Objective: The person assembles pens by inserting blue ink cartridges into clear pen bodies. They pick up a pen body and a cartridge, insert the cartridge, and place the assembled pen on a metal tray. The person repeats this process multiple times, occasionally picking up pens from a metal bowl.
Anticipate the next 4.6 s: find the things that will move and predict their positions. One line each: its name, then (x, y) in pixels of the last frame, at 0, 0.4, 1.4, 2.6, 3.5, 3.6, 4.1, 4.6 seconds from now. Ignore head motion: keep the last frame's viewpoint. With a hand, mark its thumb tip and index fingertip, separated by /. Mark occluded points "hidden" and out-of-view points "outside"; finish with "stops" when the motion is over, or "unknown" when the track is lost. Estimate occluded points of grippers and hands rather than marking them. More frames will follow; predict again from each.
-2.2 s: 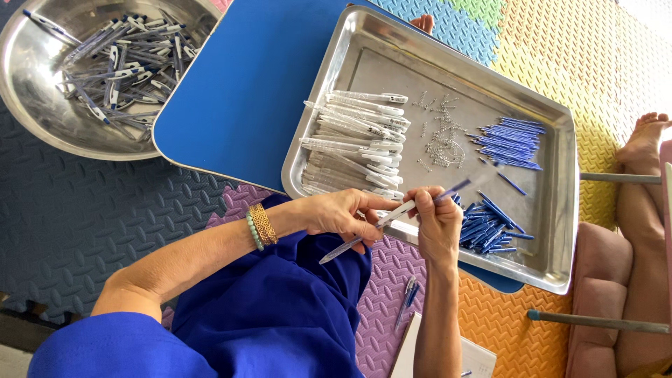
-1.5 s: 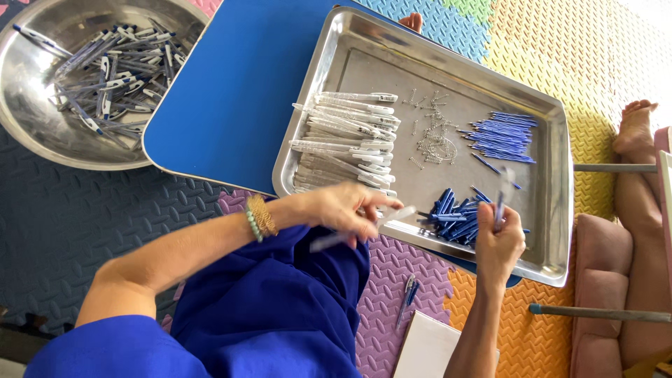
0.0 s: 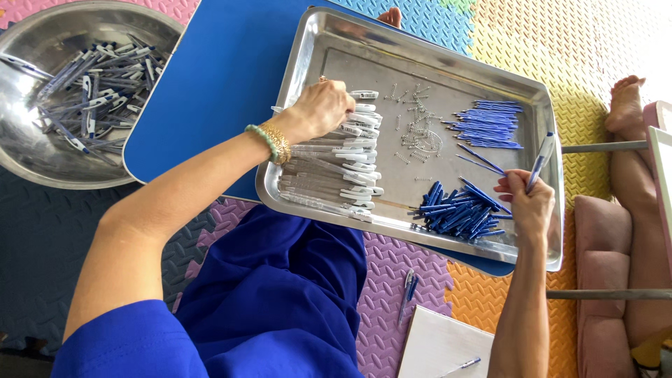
blue and white retractable pen: (539, 165) (484, 157) (481, 151) hidden (457, 121) (459, 120) (451, 114) (459, 123)
bunch of pens: hidden hidden hidden hidden hidden (132, 80) (91, 59) outside
blue ink cartridge: (483, 160) (470, 151) hidden hidden hidden hidden hidden hidden
left hand: (345, 117)/(346, 115) (329, 99)/(329, 99) (156, 69)/(161, 56) (146, 126)/(103, 93) (165, 135)/(158, 117) (157, 135)/(154, 116) (127, 120)/(113, 92) (124, 62)/(119, 37)
right hand: (509, 174)/(504, 173) (491, 167)/(492, 168) (465, 162)/(460, 152) (438, 130)/(431, 133) (425, 129)/(418, 129) (427, 128)/(419, 128) (422, 121)/(416, 124) (427, 125)/(420, 124)

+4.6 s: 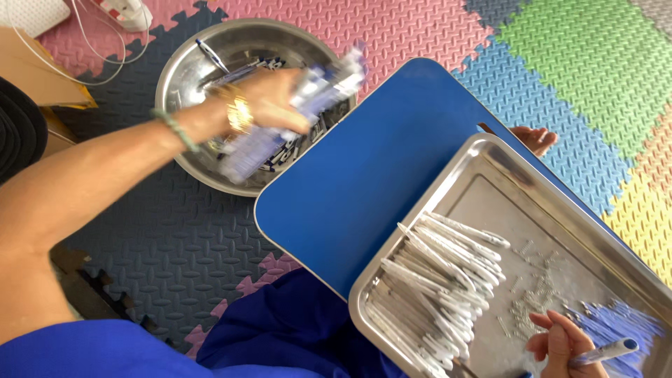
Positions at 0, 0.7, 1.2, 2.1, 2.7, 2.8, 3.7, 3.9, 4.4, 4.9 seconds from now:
blue and white retractable pen: (604, 353) outside outside outside outside outside outside outside outside outside
bunch of pens: (294, 113) (370, 212) stops
clear pen with white clip: hidden hidden hidden (408, 239) (444, 357) (444, 364) (449, 345) (448, 351) (437, 363) (436, 360)
dark blue pen plunger: hidden hidden hidden hidden (512, 354) (512, 361) (498, 334) (501, 348) (499, 367) outside
left hand: (303, 132)/(310, 105) (403, 190)/(393, 152) (360, 159)/(386, 142) (406, 247)/(427, 228) (459, 356)/(481, 363) (460, 360)/(482, 372) (446, 345)/(462, 332) (451, 355)/(469, 340) (450, 370)/(472, 365) (443, 363)/(463, 357)
right hand: (559, 326)/(549, 315) outside outside outside outside outside (447, 365)/outside outside (508, 376)/(486, 364) (500, 374)/outside

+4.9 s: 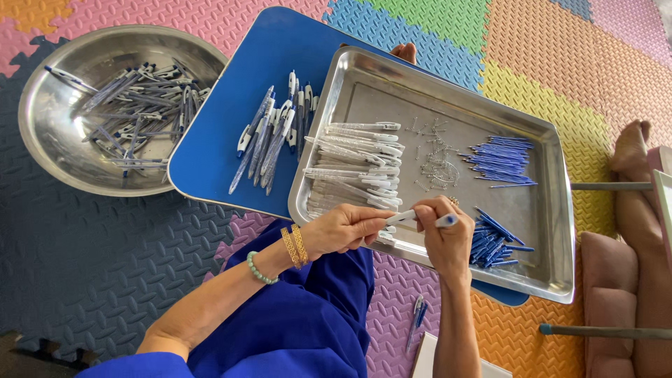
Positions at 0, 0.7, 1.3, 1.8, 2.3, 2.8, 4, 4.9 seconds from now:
blue and white retractable pen: (445, 222) (509, 225) (515, 206) (546, 198) (564, 196) (585, 207) (471, 240) (454, 241)
clear pen with white clip: (376, 223) (368, 223) (389, 190) (391, 181) (393, 172) hidden hidden hidden
clear pen with white clip: hidden hidden hidden hidden hidden hidden (342, 192) (377, 213)
blue ink cartridge: hidden (422, 213) (455, 195) (481, 195) (493, 196) (494, 191) hidden hidden
dark blue pen plunger: (422, 214) (491, 220) hidden hidden hidden hidden hidden hidden
left hand: (381, 221)/(395, 212) (380, 223)/(392, 214) (396, 197)/(408, 188) (433, 162)/(429, 162) (398, 170)/(400, 174) (324, 143)/(334, 136) (350, 194)/(357, 185) (385, 222)/(394, 198)
right hand: (418, 201)/(413, 214) (502, 229)/(495, 249) (492, 196)/(479, 193) (521, 193)/(508, 195) (539, 195)/(525, 196) (547, 202)/(541, 200) (420, 221)/(426, 213) (404, 214)/(410, 207)

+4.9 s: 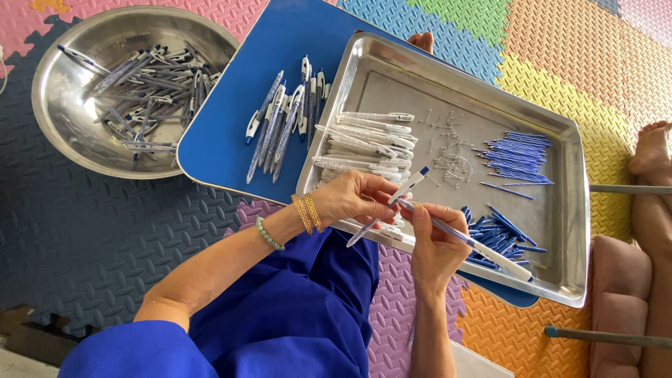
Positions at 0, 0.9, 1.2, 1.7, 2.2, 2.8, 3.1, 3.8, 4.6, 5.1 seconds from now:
blue and white retractable pen: (465, 239) (500, 254) (496, 187) (567, 201) (536, 214) (562, 185) (557, 179) (568, 197) (582, 235) (491, 232)
clear pen with white clip: (386, 207) (388, 211) (392, 231) (389, 256) (390, 252) (402, 172) (415, 168) (364, 198) hidden hidden
clear pen with white clip: hidden hidden hidden hidden hidden hidden hidden hidden (288, 118) (347, 173)
blue ink cartridge: hidden hidden hidden (453, 224) (460, 219) (489, 190) (497, 189) (507, 193) stops
dark blue pen plunger: (423, 172) (429, 175) (443, 200) (508, 208) (500, 217) hidden hidden hidden hidden hidden
left hand: (394, 217)/(405, 193) (399, 215)/(406, 196) (406, 238)/(426, 208) (401, 265)/(431, 228) (404, 259)/(434, 226) (422, 166)/(424, 163) (436, 159)/(433, 159) (366, 215)/(373, 202) (285, 124)/(288, 120) (347, 179)/(360, 170)
right hand: (414, 209)/(421, 203) (446, 214)/(432, 218) (448, 200)/(439, 194) (553, 201)/(538, 203) (513, 224)/(510, 222) (535, 187)/(522, 192) (530, 181)/(522, 189) (545, 201)/(538, 199) (579, 234)/(529, 229) (440, 220)/(445, 216)

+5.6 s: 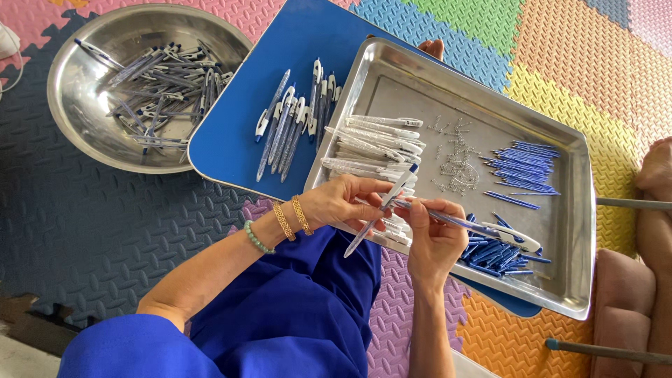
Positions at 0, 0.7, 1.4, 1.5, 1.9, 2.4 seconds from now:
blue and white retractable pen: (467, 225) (442, 270) (477, 169) (478, 161) (542, 186) (530, 226)
clear pen with white clip: (381, 210) (387, 214) (383, 227) (382, 230) (372, 247) (372, 217)
dark blue pen plunger: (413, 168) (416, 167) (431, 187) (431, 192) (484, 208) (506, 222)
left hand: (381, 217)/(400, 187) (392, 218)/(407, 197) (391, 228)/(416, 205) (389, 234)/(416, 207) (381, 248)/(413, 210) (385, 224)/(407, 195)
right hand: (415, 204)/(425, 203) (402, 211)/(415, 219) (439, 185)/(426, 181) (442, 180)/(429, 184) (518, 192)/(509, 196) (496, 224)/(482, 225)

